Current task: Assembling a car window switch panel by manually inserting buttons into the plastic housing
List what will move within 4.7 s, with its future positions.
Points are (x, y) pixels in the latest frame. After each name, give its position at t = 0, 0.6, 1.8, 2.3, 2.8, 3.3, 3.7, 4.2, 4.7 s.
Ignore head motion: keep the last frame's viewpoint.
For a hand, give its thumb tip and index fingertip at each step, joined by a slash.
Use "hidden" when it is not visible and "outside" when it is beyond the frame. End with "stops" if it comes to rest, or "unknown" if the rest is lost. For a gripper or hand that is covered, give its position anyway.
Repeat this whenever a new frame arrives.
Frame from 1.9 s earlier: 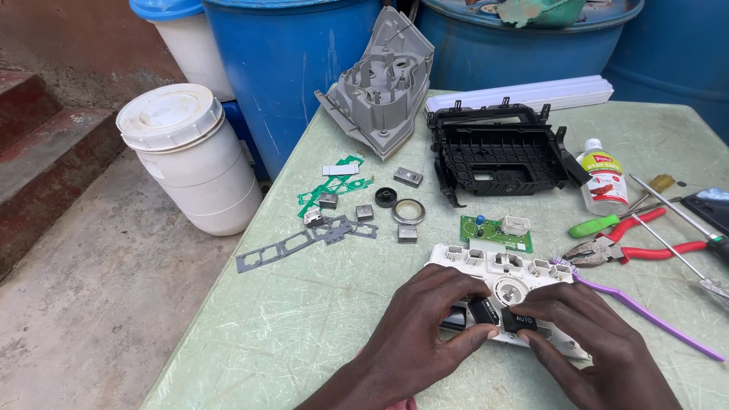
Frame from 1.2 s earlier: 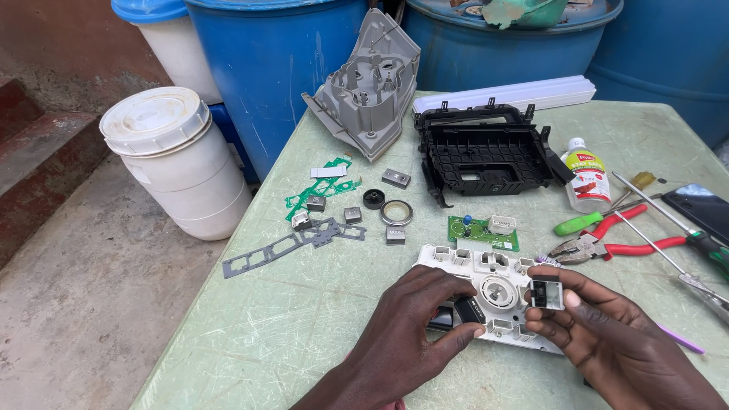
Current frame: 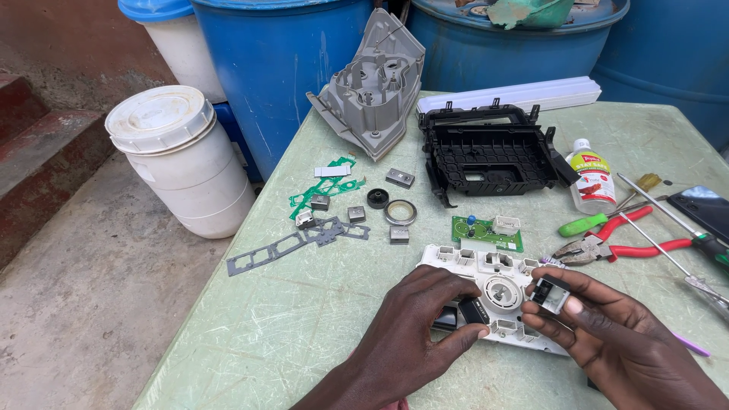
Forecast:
black AUTO button: (550, 295) (541, 294) (501, 320) (500, 323) (502, 326) (502, 325) (507, 321) (509, 320) (547, 319)
right hand: (568, 305)/(535, 272) (550, 310)/(533, 275) (510, 335)/(489, 301) (509, 338)/(502, 326) (504, 354)/(498, 326) (506, 345)/(499, 323) (511, 339)/(498, 305) (512, 334)/(501, 307) (552, 337)/(533, 308)

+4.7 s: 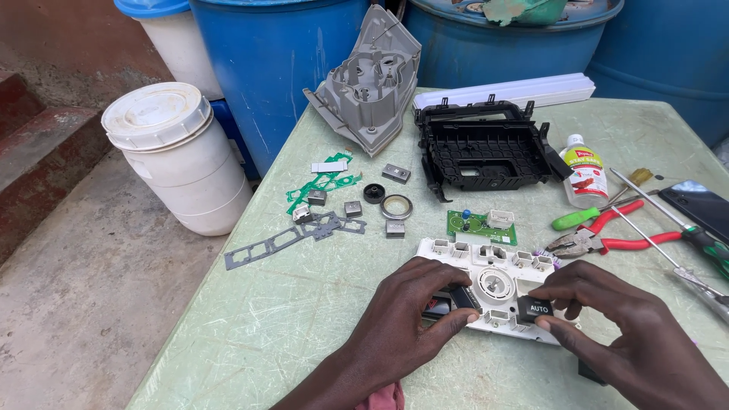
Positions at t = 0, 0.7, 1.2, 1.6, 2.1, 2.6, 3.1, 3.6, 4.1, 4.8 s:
black AUTO button: (535, 309) (528, 318) (536, 300) (558, 288) (551, 290) (549, 289) (550, 290) (554, 292) (645, 285) (624, 327)
black button with white inside: (465, 298) (465, 299) (465, 297) (466, 280) (438, 246) (436, 252) (431, 250) (430, 251) (432, 253) (437, 259)
black fan-symbol button: (591, 370) (591, 370) (591, 370) (591, 370) (591, 370) (591, 370) (591, 370) (591, 370) (591, 370) (596, 298)
left hand: (478, 313)/(470, 285) (477, 315)/(471, 288) (478, 314)/(473, 286) (478, 296)/(478, 266) (424, 243)/(449, 246) (421, 242)/(423, 258) (418, 238)/(429, 263) (416, 243)/(440, 264) (415, 244)/(424, 264) (422, 249)/(442, 266)
right hand: (541, 326)/(523, 298) (534, 335)/(517, 312) (548, 312)/(533, 294) (576, 280)/(537, 270) (569, 284)/(538, 270) (569, 289)/(537, 272) (569, 290)/(536, 269) (574, 292)/(542, 274) (666, 264)/(626, 278) (614, 297)/(561, 282)

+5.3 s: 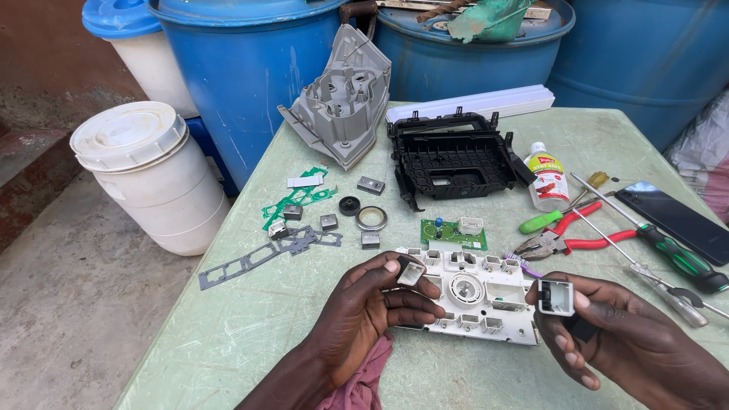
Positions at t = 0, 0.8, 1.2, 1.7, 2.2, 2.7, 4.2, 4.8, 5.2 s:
black AUTO button: (581, 327) (570, 326) (569, 326) (568, 321) (568, 323) (567, 324) (543, 333) stops
black fan-symbol button: (556, 297) (539, 298) (537, 295) (536, 292) (537, 295) (537, 296) (497, 317) stops
left hand: (399, 265)/(402, 271) (399, 263)/(419, 267) (398, 261)/(417, 268) (399, 263)/(416, 269) (399, 262)/(415, 267) (400, 262)/(413, 270) (403, 266)/(409, 273) stops
right hand: (570, 297)/(524, 299) (557, 304)/(515, 277) (555, 302)/(530, 287) (552, 295)/(518, 292) (554, 300)/(516, 286) (554, 301)/(520, 283) (503, 335)/(494, 306) stops

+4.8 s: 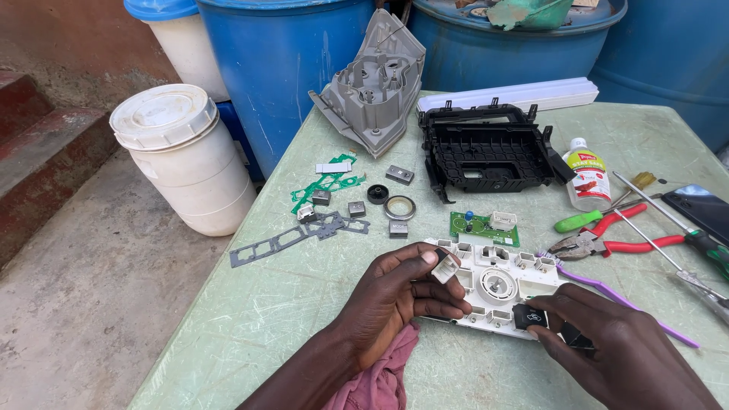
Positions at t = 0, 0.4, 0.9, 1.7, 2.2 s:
black AUTO button: (576, 338) (577, 333) (596, 327) (602, 308) (594, 322)
black button with white inside: (445, 266) (445, 267) (432, 253) (442, 271) (417, 235)
black fan-symbol button: (531, 318) (529, 317) (539, 308) (553, 292) (573, 288)
left hand: (436, 257)/(442, 267) (437, 257)/(440, 270) (419, 241)/(415, 264) (426, 271)/(443, 265) (404, 225)/(432, 226)
right hand: (534, 338)/(528, 307) (533, 338)/(525, 307) (544, 326)/(534, 297) (560, 305)/(551, 289) (589, 289)/(555, 276)

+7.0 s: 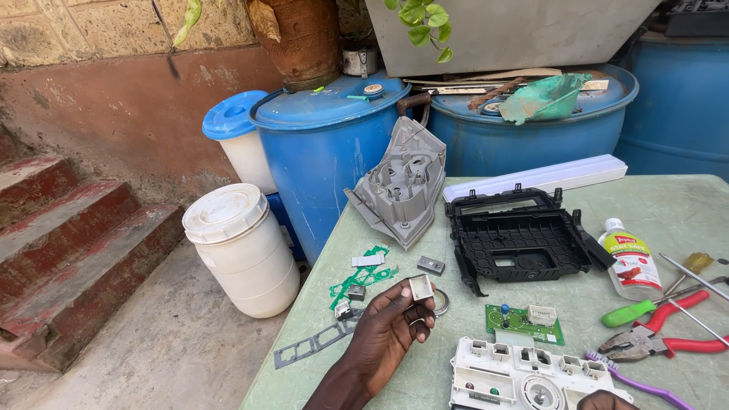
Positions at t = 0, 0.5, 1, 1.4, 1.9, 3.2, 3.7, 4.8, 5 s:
black button with white inside: hidden hidden hidden hidden hidden (454, 378) (453, 387) (461, 392) (460, 395)
black fan-symbol button: hidden hidden hidden outside outside (604, 406) (629, 401) outside outside
small square gray button: (420, 287) (418, 288) (407, 298) (400, 304) stops
left hand: (409, 288)/(432, 284) (406, 288)/(431, 289) (418, 321)/(420, 303) (529, 398)/(537, 353) outside/(576, 384) (477, 399)/(485, 391) outside/(483, 392) outside/(484, 398) outside/(484, 398)

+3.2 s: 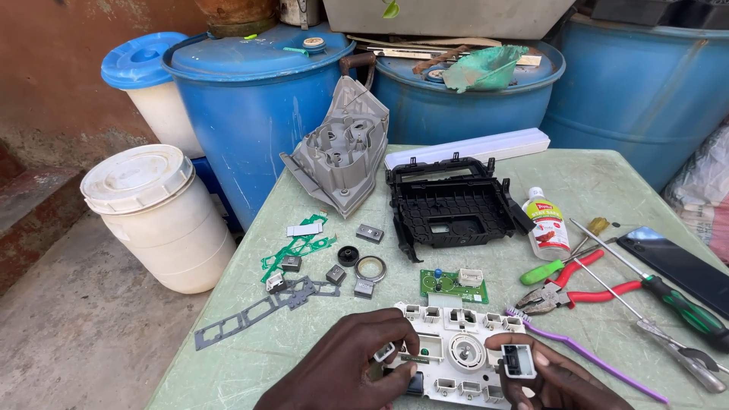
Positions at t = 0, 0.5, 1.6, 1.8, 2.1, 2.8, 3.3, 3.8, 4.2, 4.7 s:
black button with white inside: (385, 352) (383, 361) (391, 364) stops
black fan-symbol button: (518, 361) (538, 354) (476, 380) (471, 384) (472, 382) (473, 382) (508, 369) (519, 394) stops
white plastic switch housing: (465, 353) (464, 357) (463, 362) (460, 367) (461, 368) (463, 368) (468, 369) stops
left hand: (406, 371)/(414, 362) outside/(413, 363) outside/(414, 368) outside/(413, 368) outside/(413, 370) stops
right hand: (535, 354)/(490, 344) (553, 344)/(511, 335) (482, 395)/(468, 362) (476, 399)/(465, 367) (480, 398)/(466, 364) (478, 399)/(467, 365) (519, 387)/(501, 355) outside/(506, 384) (532, 408)/(511, 379) (533, 409)/(512, 381)

